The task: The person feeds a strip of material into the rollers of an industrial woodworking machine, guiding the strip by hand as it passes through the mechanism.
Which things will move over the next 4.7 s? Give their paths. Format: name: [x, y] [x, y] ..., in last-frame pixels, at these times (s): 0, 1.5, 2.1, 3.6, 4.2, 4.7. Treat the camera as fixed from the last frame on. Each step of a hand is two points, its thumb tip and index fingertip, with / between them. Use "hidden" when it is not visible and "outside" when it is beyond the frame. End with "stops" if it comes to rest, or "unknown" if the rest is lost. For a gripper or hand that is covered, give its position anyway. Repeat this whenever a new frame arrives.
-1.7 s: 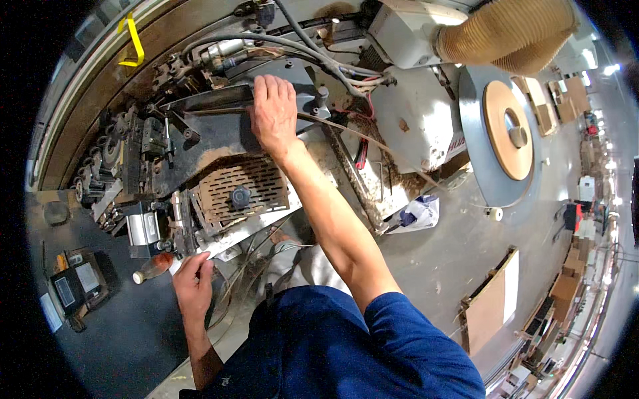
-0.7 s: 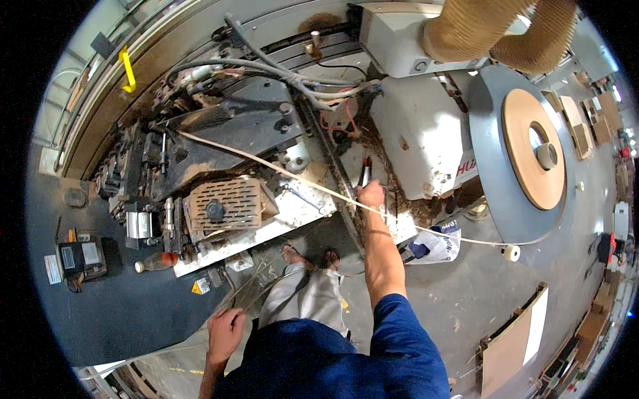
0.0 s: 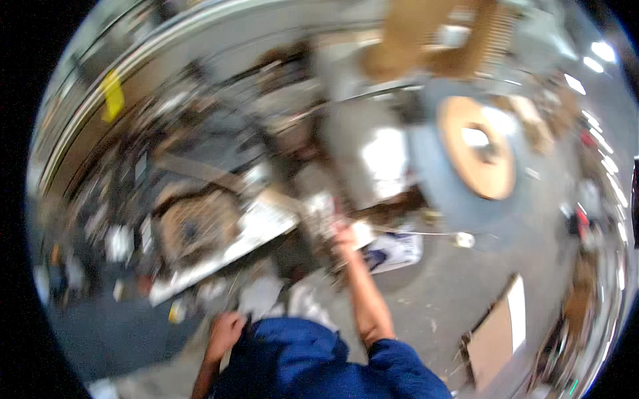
tan edge banding strip: [285, 202] [285, 202] [285, 202] [180, 208] [154, 259] [149, 250]
red-handled snips: [338, 219] [291, 276] [341, 222] hidden [319, 203] [319, 203]
left hand: [243, 322]/[242, 320] [266, 285]/[265, 282] [241, 315]/[237, 310] [118, 242]/[108, 220] [108, 249]/[106, 240] [129, 255]/[123, 240]
right hand: [327, 226]/[331, 230] [315, 262]/[308, 265] [346, 216]/[344, 220] [177, 225]/[172, 225] [158, 255]/[151, 253] [154, 253]/[145, 248]

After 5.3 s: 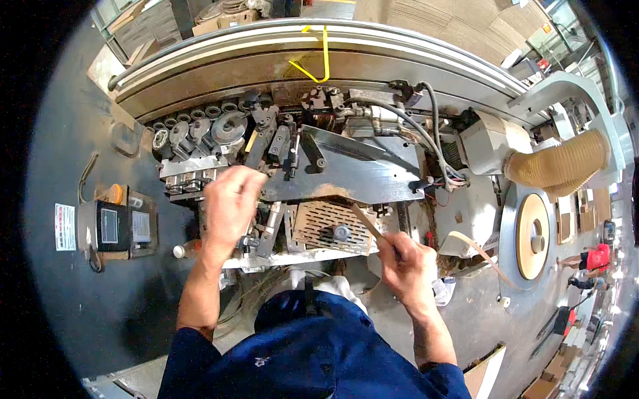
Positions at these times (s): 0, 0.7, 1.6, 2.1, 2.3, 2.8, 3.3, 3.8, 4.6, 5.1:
tan edge banding strip: [381, 237] [423, 244] [380, 189] [419, 195] [422, 195] [430, 205] [445, 205] [464, 217] hidden hidden
left hand: [260, 175]/[258, 174] [355, 210]/[359, 205] [325, 174]/[322, 173] [366, 187]/[352, 163] [369, 180]/[348, 153] [358, 175]/[341, 151] [363, 171]/[342, 149] [369, 209]/[354, 187] [353, 225]/[343, 206] [357, 231]/[348, 212]
right hand: [384, 242]/[385, 242] [405, 236]/[404, 234] [407, 207]/[406, 205] [392, 176]/[390, 174] [384, 170]/[383, 168] [379, 165]/[378, 160] [377, 159]/[384, 145] [360, 152]/[369, 142] [356, 148]/[364, 137] [357, 148]/[370, 141]

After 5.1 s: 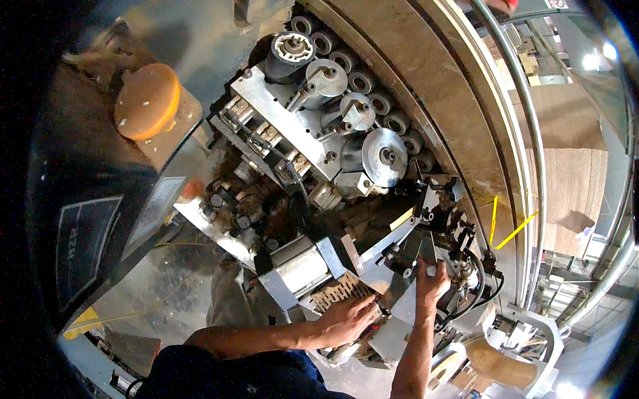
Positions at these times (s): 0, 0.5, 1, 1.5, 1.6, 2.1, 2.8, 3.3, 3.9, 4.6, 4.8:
tan edge banding strip: hidden hidden hidden hidden [416, 306] [417, 299] [416, 300] [417, 303] [417, 323] [417, 343] [418, 334]
left hand: [367, 327]/[373, 306] [365, 330]/[369, 312] [358, 334]/[366, 319] [365, 342]/[367, 324] [365, 344]/[368, 326] [365, 344]/[368, 326] [366, 342]/[368, 325] [365, 345]/[368, 327] [356, 358]/[364, 341] [337, 359]/[346, 344] [337, 358]/[346, 343]
right hand: [420, 260]/[432, 263] [420, 258]/[433, 263] [422, 256]/[433, 257] [425, 256]/[437, 257] [427, 256]/[436, 256] [430, 261]/[436, 252] [433, 257]/[437, 248] [430, 257]/[437, 247] [415, 242]/[430, 240] [410, 252]/[432, 251] [411, 260]/[433, 257]

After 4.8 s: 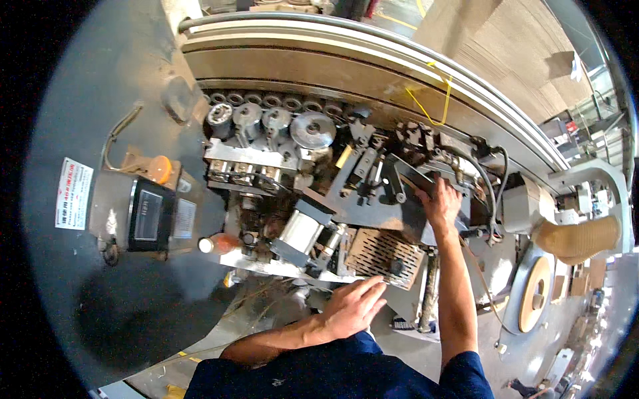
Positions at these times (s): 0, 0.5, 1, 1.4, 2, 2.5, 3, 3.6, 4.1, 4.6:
tan edge banding strip: [470, 253] [474, 265] [480, 270] [487, 272] hidden hidden hidden hidden hidden hidden
left hand: [384, 303]/[383, 284] [380, 297]/[379, 278] [377, 295]/[373, 275] [377, 295]/[373, 274] [371, 288]/[366, 267] [368, 286]/[364, 266] [370, 285]/[366, 265] [375, 287]/[372, 266] stops
right hand: [419, 193]/[436, 177] [424, 192]/[438, 180] [422, 187]/[437, 177] [423, 185]/[442, 181] [426, 187]/[441, 179] [424, 186]/[438, 179] [417, 178]/[429, 173] stops

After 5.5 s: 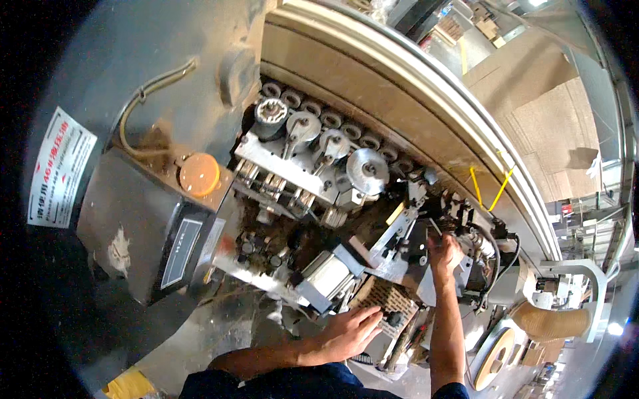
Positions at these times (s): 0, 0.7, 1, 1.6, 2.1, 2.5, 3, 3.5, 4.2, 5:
tan edge banding strip: hidden [460, 316] [458, 314] [458, 315] [461, 323] [465, 320] [441, 278] [441, 316] [432, 342] [441, 335]
left hand: [380, 332]/[381, 315] [377, 333]/[380, 317] [378, 334]/[380, 317] [377, 334]/[378, 316] [377, 334]/[378, 317] [400, 319]/[400, 300] [427, 297]/[433, 282] [431, 312]/[436, 309] [396, 281]/[394, 284] [414, 308]/[417, 308]
right hand: [427, 239]/[440, 238] [420, 237]/[432, 237] [421, 238]/[433, 237] [420, 236]/[433, 238] [423, 237]/[433, 238] [431, 249]/[448, 237] [450, 294]/[452, 292] [443, 327]/[445, 322] [440, 351]/[440, 347] [446, 347]/[448, 344]

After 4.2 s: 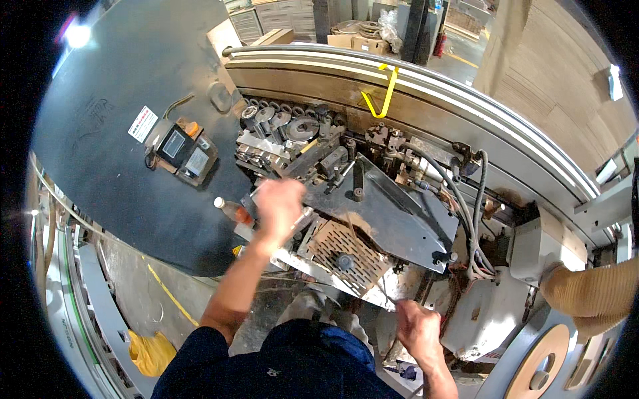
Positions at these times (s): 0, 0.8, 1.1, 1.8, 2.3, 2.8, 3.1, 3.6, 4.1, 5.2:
tan edge banding strip: [387, 297] [384, 279] [388, 286] [410, 257] [420, 235] [452, 277] [451, 279] [448, 278] [449, 277] hidden
left hand: [298, 188]/[299, 193] [342, 234]/[344, 234] [331, 223]/[329, 224] [344, 205]/[343, 201] [388, 235]/[385, 210] [395, 224]/[392, 194] [395, 222]/[391, 192] [393, 229]/[390, 201] [359, 265]/[357, 243] [347, 282]/[350, 264]
right hand: [401, 315]/[400, 307] [400, 304]/[398, 297] [401, 306]/[401, 300] [424, 272]/[423, 270] [430, 247]/[430, 246] [422, 225]/[419, 225] [415, 217]/[422, 219] [411, 208]/[427, 205] [403, 200]/[415, 197] [408, 201]/[420, 198]

